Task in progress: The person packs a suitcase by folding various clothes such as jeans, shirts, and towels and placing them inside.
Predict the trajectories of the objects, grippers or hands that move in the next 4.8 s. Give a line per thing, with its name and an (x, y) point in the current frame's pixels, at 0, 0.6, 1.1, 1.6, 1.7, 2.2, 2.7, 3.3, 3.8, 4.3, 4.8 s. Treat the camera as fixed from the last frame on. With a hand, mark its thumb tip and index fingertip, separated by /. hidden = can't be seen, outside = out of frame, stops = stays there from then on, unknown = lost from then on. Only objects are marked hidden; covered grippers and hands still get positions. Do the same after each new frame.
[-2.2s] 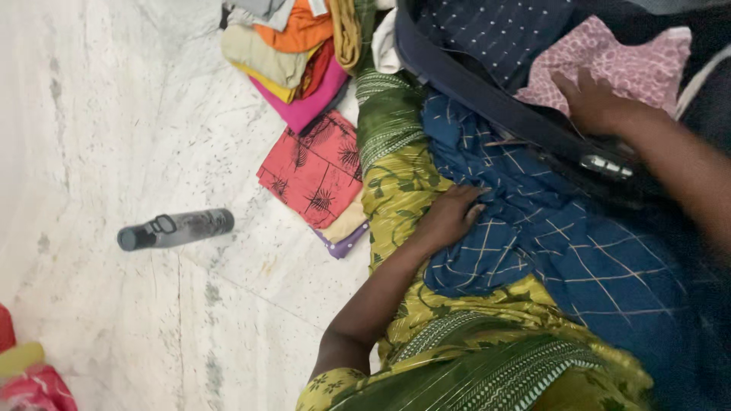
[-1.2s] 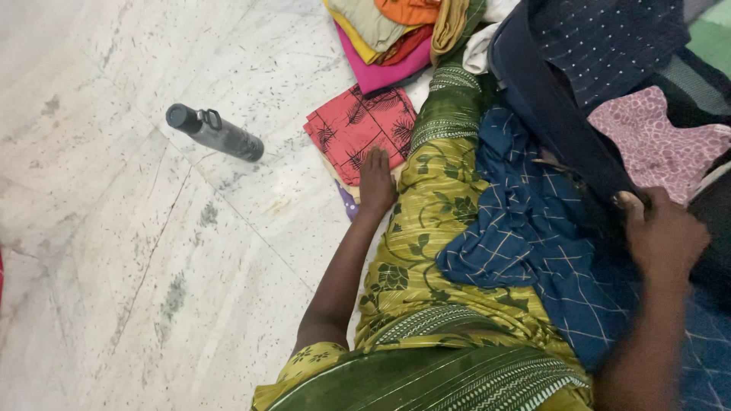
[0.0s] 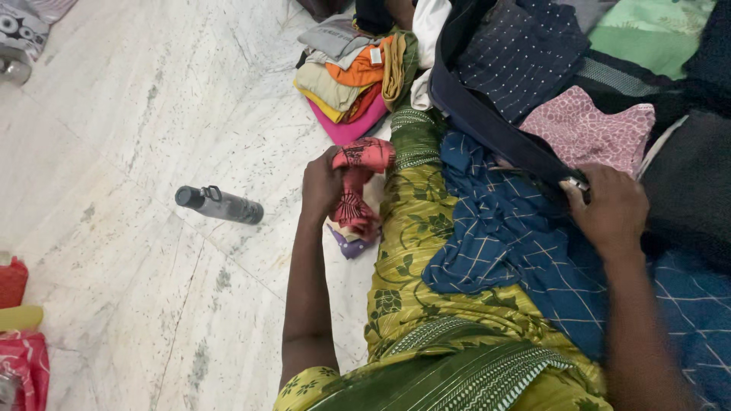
coral palm-print garment: (359, 183) (480, 284) (495, 263) (492, 261) (491, 260) (498, 275) (489, 274) (483, 296) (501, 201) (495, 219) (500, 221)
left hand: (341, 167)/(343, 152) (479, 267)/(501, 246) (470, 308)/(477, 296) (487, 306)/(493, 282) (490, 312)/(498, 288) (482, 238)/(509, 224) (475, 228)/(473, 213) (476, 263)/(519, 242) (471, 213)/(485, 197) (435, 221)/(454, 207) (486, 222)/(482, 194)
right hand: (560, 186)/(582, 173) (533, 281)/(514, 243) (536, 303)/(520, 269) (515, 235)/(531, 220) (510, 238)/(532, 220) (494, 268)/(492, 256) (516, 250)/(535, 228) (492, 271)/(487, 261) (523, 255)/(518, 241) (484, 274)/(475, 262) (491, 273)/(472, 258)

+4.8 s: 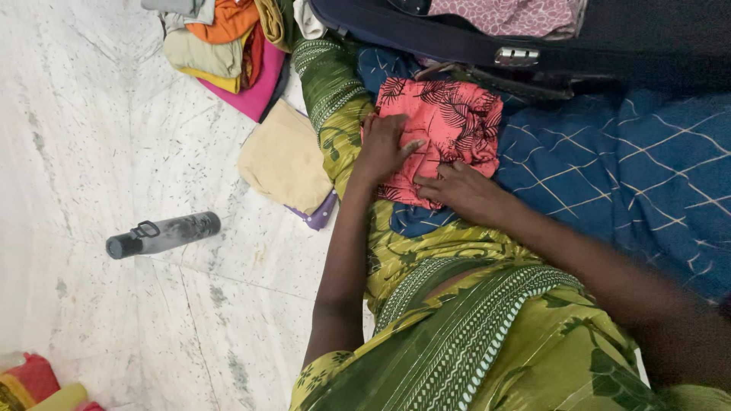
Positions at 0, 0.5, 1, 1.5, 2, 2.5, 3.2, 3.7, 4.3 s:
coral palm-print garment: (437, 137) (433, 139) (433, 136) (447, 199) (416, 39) outside outside outside outside
left hand: (422, 146)/(406, 117) (403, 192)/(403, 159) (387, 186)/(397, 164) (393, 175)/(395, 145) (327, 125)/(334, 115) (381, 123)/(388, 118) (381, 122)/(388, 118) outside outside
right hand: (445, 198)/(421, 191) (445, 198)/(428, 187) (434, 205)/(417, 162) (451, 204)/(423, 169) (448, 14)/outside outside outside outside outside

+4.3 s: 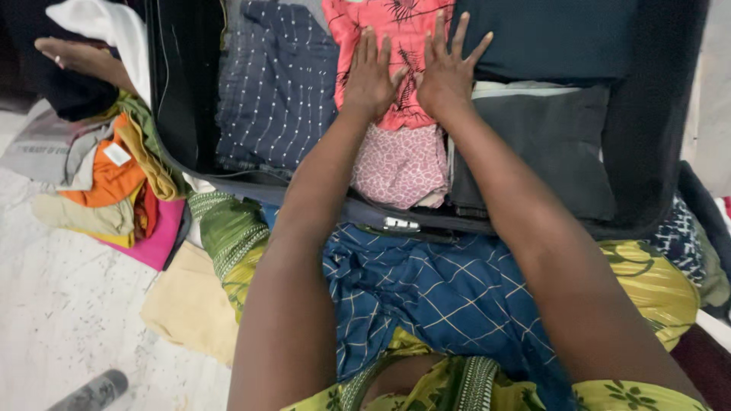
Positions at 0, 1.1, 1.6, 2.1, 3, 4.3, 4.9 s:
coral palm-print garment: (394, 57) (400, 85) stops
cream folded garment: (188, 304) (200, 304) (219, 268) (202, 314) (365, 329) (388, 373) (416, 368)
left hand: (404, 70)/(382, 35) (197, 261)/(174, 250) (205, 261)/(173, 245) (194, 313)/(177, 313) (321, 368)/(313, 339) (342, 376)/(341, 354) (350, 387)/(354, 365)
right hand: (418, 77)/(430, 34) (442, 139)/(446, 104) (417, 230)/(433, 194) (385, 265)/(387, 224) (403, 241)/(363, 246) outside/(382, 353) (489, 405)/(445, 383)

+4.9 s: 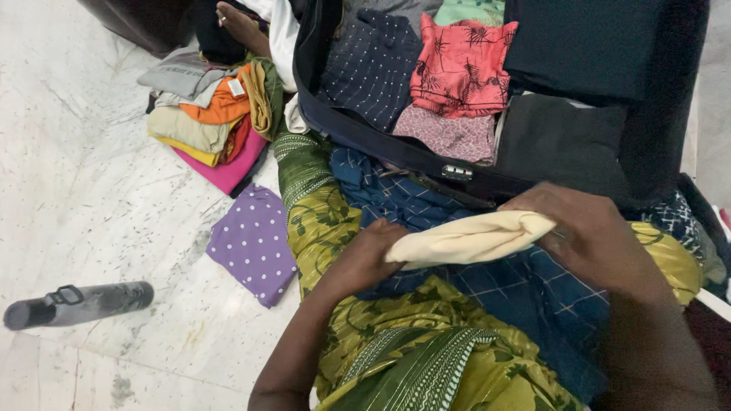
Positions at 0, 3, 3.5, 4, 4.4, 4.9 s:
cream folded garment: (471, 240) hidden hidden hidden hidden outside

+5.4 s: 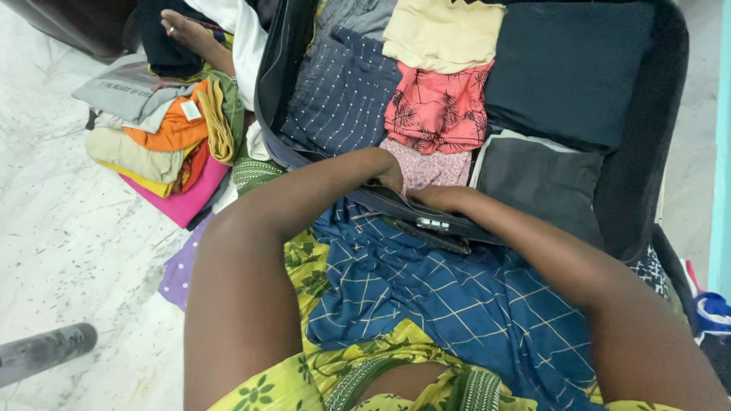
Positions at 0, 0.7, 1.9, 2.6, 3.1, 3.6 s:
stack of multicolored folded clothes: (158, 137) (158, 137) (158, 137) (158, 137) (158, 137) (204, 128)
left hand: (391, 195)/(388, 194) (384, 176)/(384, 174) (488, 190)/(481, 164) (515, 213)/(485, 202) (488, 221)/(486, 200) (231, 151)/(193, 161)
right hand: (413, 204)/(408, 200) (490, 173)/(494, 160) (493, 194)/(520, 144) (510, 194)/(532, 163) (521, 187)/(546, 161) (525, 178)/(539, 184)

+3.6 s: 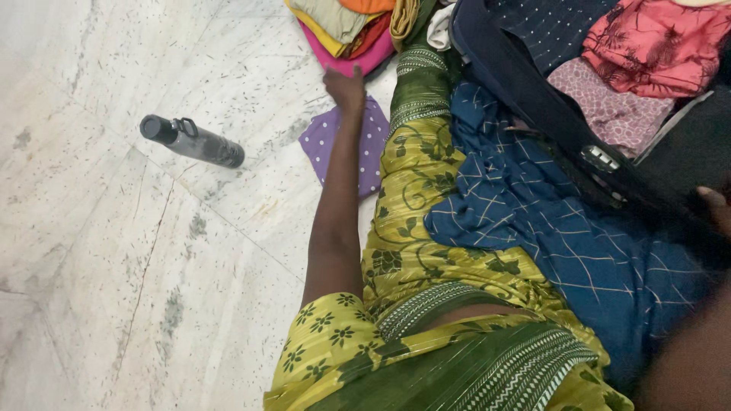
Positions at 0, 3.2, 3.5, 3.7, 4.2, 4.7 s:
purple polka-dot garment: (345, 146) (448, 160) (444, 183) (445, 181) (445, 187) (434, 187)
stack of multicolored folded clothes: (343, 29) (339, 97) stops
left hand: (360, 59)/(324, 60) (459, 233)/(463, 192) (456, 193)/(451, 165) (455, 150)/(455, 118) (436, 137)/(417, 112) (408, 151)/(397, 140)

